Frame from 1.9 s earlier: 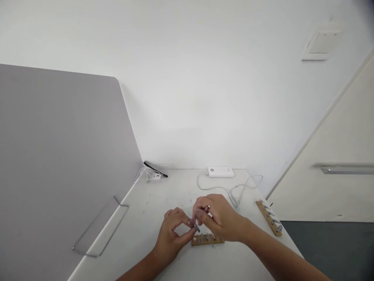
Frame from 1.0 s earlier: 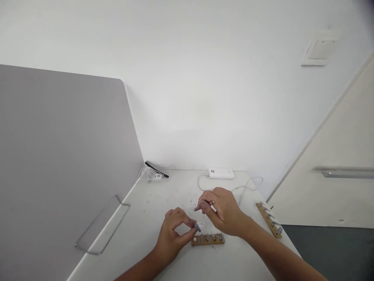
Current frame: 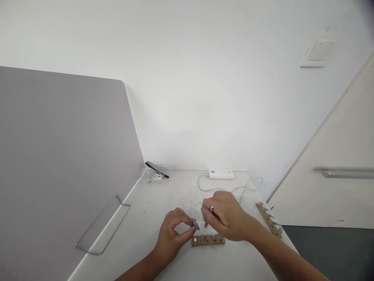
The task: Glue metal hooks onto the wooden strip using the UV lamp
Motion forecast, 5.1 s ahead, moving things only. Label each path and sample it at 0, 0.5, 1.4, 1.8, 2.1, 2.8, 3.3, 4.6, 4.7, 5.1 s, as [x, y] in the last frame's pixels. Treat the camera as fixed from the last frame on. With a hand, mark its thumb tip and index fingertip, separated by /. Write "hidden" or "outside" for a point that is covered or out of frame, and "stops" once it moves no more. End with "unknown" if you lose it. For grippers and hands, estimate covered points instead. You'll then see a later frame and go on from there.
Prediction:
pink metallic pen tool: [209, 215] [202, 217] [202, 214] [207, 208] [212, 219] [204, 206] [205, 229] [206, 207] [208, 209] [201, 231]
right hand: [203, 212]/[209, 223] [199, 212]/[198, 220] [199, 212]/[199, 217] [204, 206]/[204, 213] [204, 211]/[213, 223] [202, 204]/[200, 209] [197, 228]/[203, 233] [204, 206]/[203, 212] [204, 208]/[205, 216] [198, 227]/[199, 234]

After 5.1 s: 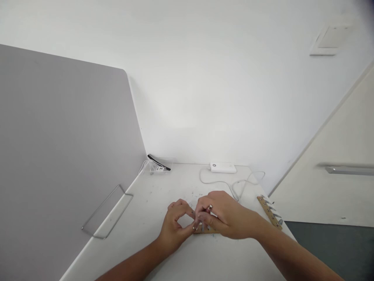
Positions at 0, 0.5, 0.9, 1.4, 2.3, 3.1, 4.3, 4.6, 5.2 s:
pink metallic pen tool: [202, 217] [209, 201] [202, 211] [212, 214] [207, 220] [204, 220] [207, 199] [211, 214] [207, 200]
right hand: [199, 213]/[199, 220] [205, 199]/[207, 208] [200, 208]/[199, 214] [205, 211]/[209, 220] [202, 218]/[205, 225] [200, 218]/[201, 224] [204, 200]/[202, 203] [204, 213]/[210, 221] [205, 198]/[204, 205]

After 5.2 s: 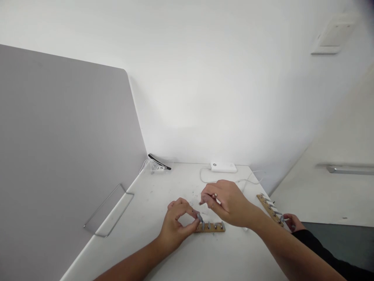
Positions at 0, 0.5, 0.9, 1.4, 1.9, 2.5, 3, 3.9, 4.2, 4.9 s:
pink metallic pen tool: [207, 199] [204, 211] [211, 197] [207, 201] [205, 220] [213, 210] [209, 198] [213, 207] [205, 219] [206, 219]
right hand: [205, 197]/[205, 204] [202, 211]/[201, 217] [207, 196]/[209, 204] [205, 199]/[203, 205] [203, 219]/[207, 227] [206, 209]/[215, 218] [205, 197]/[206, 204] [206, 206]/[212, 216] [202, 216]/[203, 224] [202, 216]/[204, 223]

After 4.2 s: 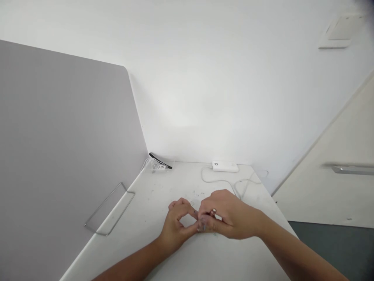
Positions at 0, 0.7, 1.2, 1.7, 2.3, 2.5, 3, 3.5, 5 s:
pink metallic pen tool: [206, 220] [207, 220] [215, 215] [209, 198] [207, 200] [212, 200] [209, 209] [214, 230] [211, 196]
small metal stand with grey tip: [201, 218] [201, 218] [202, 218] [202, 219] [202, 219] [202, 219] [202, 219] [201, 219] [205, 227]
right hand: [203, 217]/[204, 224] [204, 217]/[205, 224] [207, 214]/[214, 225] [207, 195]/[207, 204] [205, 198]/[204, 204] [208, 197]/[210, 206] [205, 208]/[206, 213] [206, 224]/[210, 235] [208, 190]/[207, 199]

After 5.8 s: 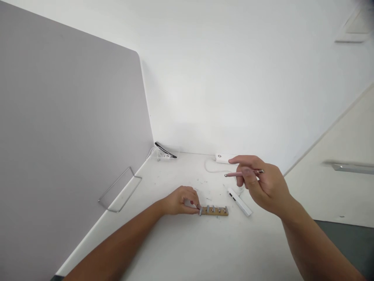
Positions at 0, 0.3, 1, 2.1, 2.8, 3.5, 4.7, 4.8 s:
pink metallic pen tool: [244, 173] [257, 177] [255, 178] [267, 178] [225, 191] [230, 194] [227, 195] [227, 195]
right hand: [242, 169]/[231, 163] [252, 175]/[239, 174] [248, 178]/[242, 179] [258, 176]/[251, 177] [223, 202]/[224, 200] [230, 213]/[228, 200] [228, 209]/[226, 202] [227, 209]/[226, 201]

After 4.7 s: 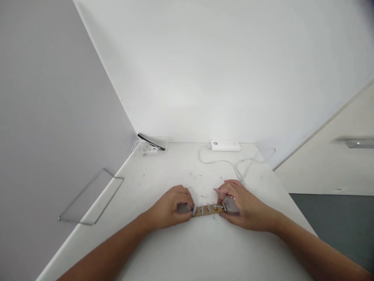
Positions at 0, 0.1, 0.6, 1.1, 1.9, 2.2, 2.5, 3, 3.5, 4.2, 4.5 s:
left hand: [190, 213]/[194, 214] [190, 213]/[193, 214] [188, 211]/[189, 211] [190, 212]/[189, 213] [190, 215]/[191, 215] [190, 215]/[191, 215] [191, 214]/[191, 214] [191, 213]/[192, 212] [194, 211]/[195, 213] [197, 212]/[196, 211] [198, 212]/[196, 211]

